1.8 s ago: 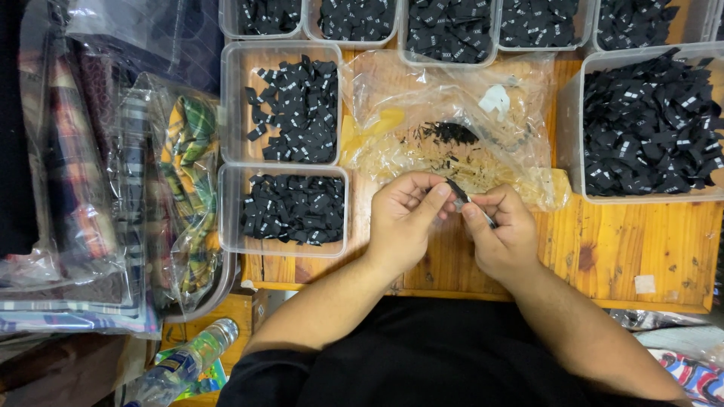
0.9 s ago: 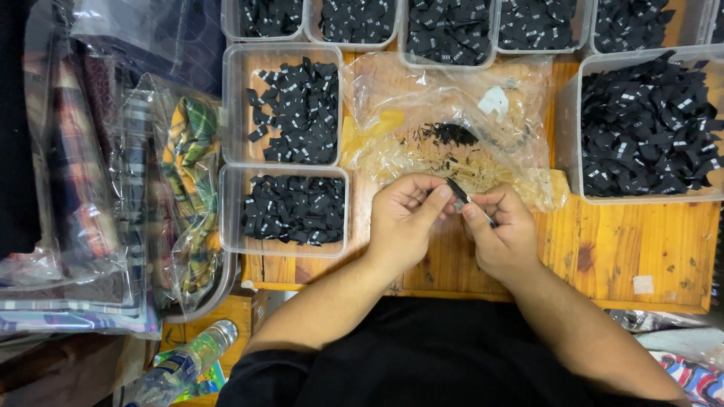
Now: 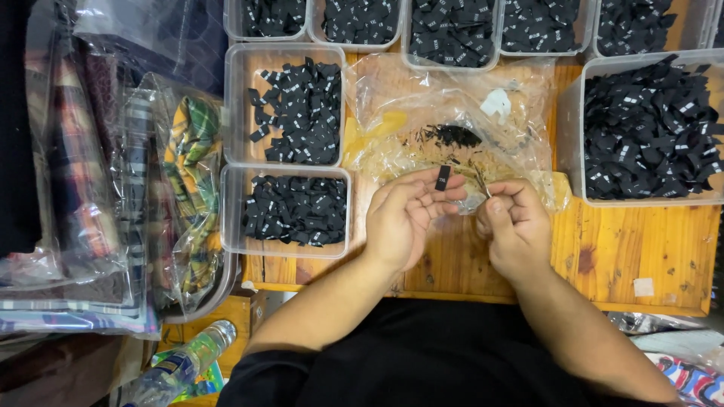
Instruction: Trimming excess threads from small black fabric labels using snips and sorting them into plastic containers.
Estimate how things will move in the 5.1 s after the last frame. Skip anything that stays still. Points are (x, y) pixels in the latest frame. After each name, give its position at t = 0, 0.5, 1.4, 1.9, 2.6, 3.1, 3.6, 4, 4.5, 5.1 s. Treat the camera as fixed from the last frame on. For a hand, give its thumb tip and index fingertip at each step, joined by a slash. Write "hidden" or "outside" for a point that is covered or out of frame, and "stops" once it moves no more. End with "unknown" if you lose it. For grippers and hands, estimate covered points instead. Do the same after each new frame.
black thread snips: (485, 189) (480, 196) (497, 201) stops
small black fabric label: (442, 177) (445, 174) (467, 193) (467, 200) stops
left hand: (421, 186)/(447, 172) (409, 180)/(444, 166) (463, 198)/(470, 191) (459, 199)/(469, 186) (467, 205)/(468, 193) (466, 203)/(462, 198) (466, 207)/(465, 191) (462, 204)/(462, 197) stops
right hand: (495, 198)/(489, 186) (471, 200)/(483, 186) (478, 196)/(476, 183) (481, 200)/(477, 195) (480, 196)/(478, 192) (476, 204)/(472, 188) (479, 201)/(474, 197) stops

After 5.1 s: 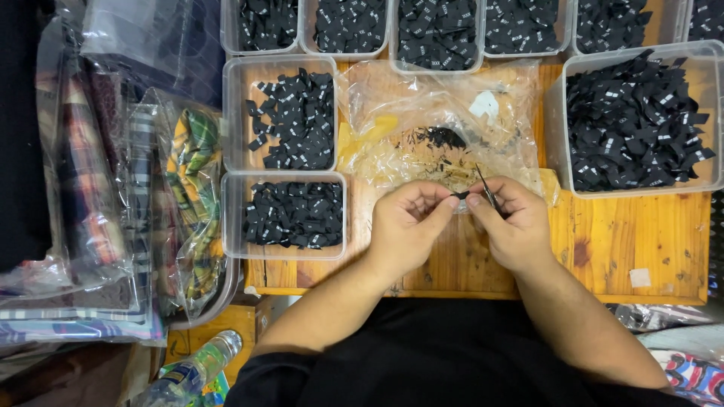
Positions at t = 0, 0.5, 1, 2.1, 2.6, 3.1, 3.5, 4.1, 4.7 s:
black thread snips: (489, 193) (493, 194) (493, 194) (490, 195) (471, 196) (459, 201) (457, 200) stops
small black fabric label: (460, 196) (461, 195) (463, 195) (460, 196) (444, 181) stops
left hand: (452, 199)/(452, 193) (455, 199)/(452, 191) (456, 201)/(456, 194) (457, 200)/(457, 184) (439, 186)/(438, 177) (439, 185)/(439, 178) stops
right hand: (472, 197)/(467, 191) (475, 196)/(472, 191) (474, 196)/(471, 191) (472, 198)/(466, 195) (483, 200)/(462, 194) (471, 206)/(445, 209) (466, 204)/(447, 208) (467, 201)/(451, 209) (463, 199)/(451, 214)

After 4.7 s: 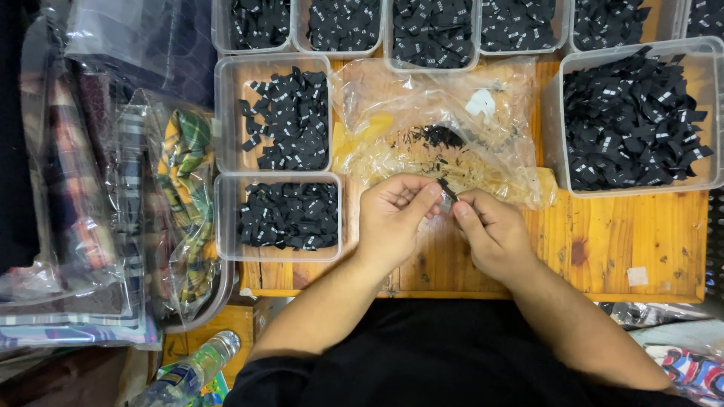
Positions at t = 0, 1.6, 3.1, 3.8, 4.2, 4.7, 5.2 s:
black thread snips: (452, 197) (452, 197) (451, 197) (487, 197) (490, 194) outside outside
small black fabric label: (441, 183) (441, 185) (439, 184) (453, 192) (454, 204) hidden hidden
left hand: (436, 185)/(437, 184) (436, 188)/(438, 183) (437, 186)/(438, 181) (444, 197)/(451, 185) (441, 204)/(458, 190) (448, 207)/(457, 179) (444, 203)/(456, 180)
right hand: (460, 200)/(448, 216) (462, 201)/(448, 212) (459, 199)/(445, 208) (474, 195)/(464, 183) (469, 194)/(469, 176) (693, 106)/(710, 113) outside

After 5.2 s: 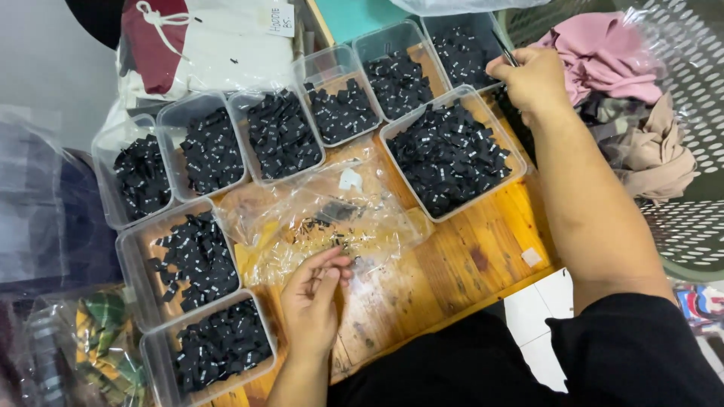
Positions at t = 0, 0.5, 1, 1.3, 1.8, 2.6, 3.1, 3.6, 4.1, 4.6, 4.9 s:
black thread snips: (510, 57) (521, 66) (464, 164) (445, 168) (410, 221) (386, 242) (356, 250) (354, 255) stops
small black fabric label: hidden hidden hidden hidden (373, 242) (338, 247) stops
left hand: (337, 274)/(338, 251) (335, 268)/(335, 249) (375, 254)/(362, 235) (366, 254)/(363, 241) (366, 263)/(353, 230) (333, 251)/(330, 241) (329, 252)/(329, 245) stops
right hand: (489, 68)/(488, 72) (505, 67)/(493, 64) (454, 173)/(445, 165) (445, 177)/(446, 167) (379, 240)/(381, 239) (358, 243)/(352, 240) (366, 249)/(355, 262) (361, 256)/(357, 271) (358, 254)/(356, 270) stops

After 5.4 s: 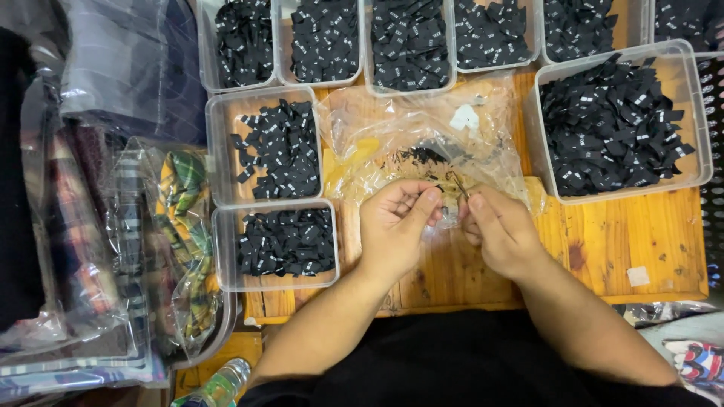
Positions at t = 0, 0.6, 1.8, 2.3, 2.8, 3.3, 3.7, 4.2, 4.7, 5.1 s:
black thread snips: (463, 192) (455, 200) (458, 201) (455, 203) (461, 199) (467, 197) (459, 203) (457, 206) (456, 207) (464, 202)
right hand: (478, 196)/(457, 223) (464, 204)/(453, 222) (469, 203)/(456, 225) (466, 202)/(456, 224) (475, 199)/(455, 223) (481, 193)/(454, 222) (473, 199)/(449, 227) (469, 201)/(448, 231) (466, 204)/(449, 232) (475, 198)/(453, 223)

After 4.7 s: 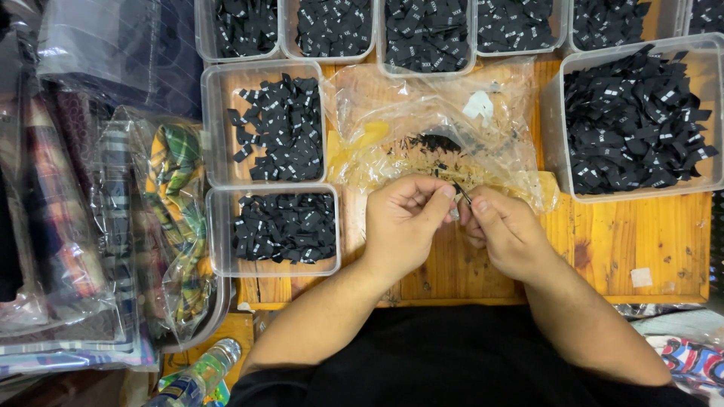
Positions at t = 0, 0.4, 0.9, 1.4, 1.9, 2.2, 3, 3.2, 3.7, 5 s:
black thread snips: (467, 199) (476, 194) (469, 211) (469, 211) (469, 209) (469, 208) (520, 190) (523, 185) (521, 194) (515, 187)
small black fabric label: (456, 189) (458, 187) (430, 203) (430, 205) (432, 205) (432, 204) (474, 205) (476, 199) stops
left hand: (447, 188)/(453, 190) (448, 188)/(454, 184) (445, 196)/(449, 197) (446, 198)/(448, 202) (449, 198)/(450, 202) (449, 197)/(450, 197) (482, 211)/(480, 180) (479, 210)/(474, 176) (469, 207)/(465, 176) (473, 203)/(477, 184)
right hand: (479, 196)/(458, 225) (489, 191)/(462, 216) (470, 215)/(464, 211) (474, 216)/(467, 219) (474, 216)/(467, 221) (476, 212)/(469, 219) (491, 192)/(485, 190) (495, 190)/(488, 188) (484, 199)/(486, 184) (482, 197)/(479, 196)

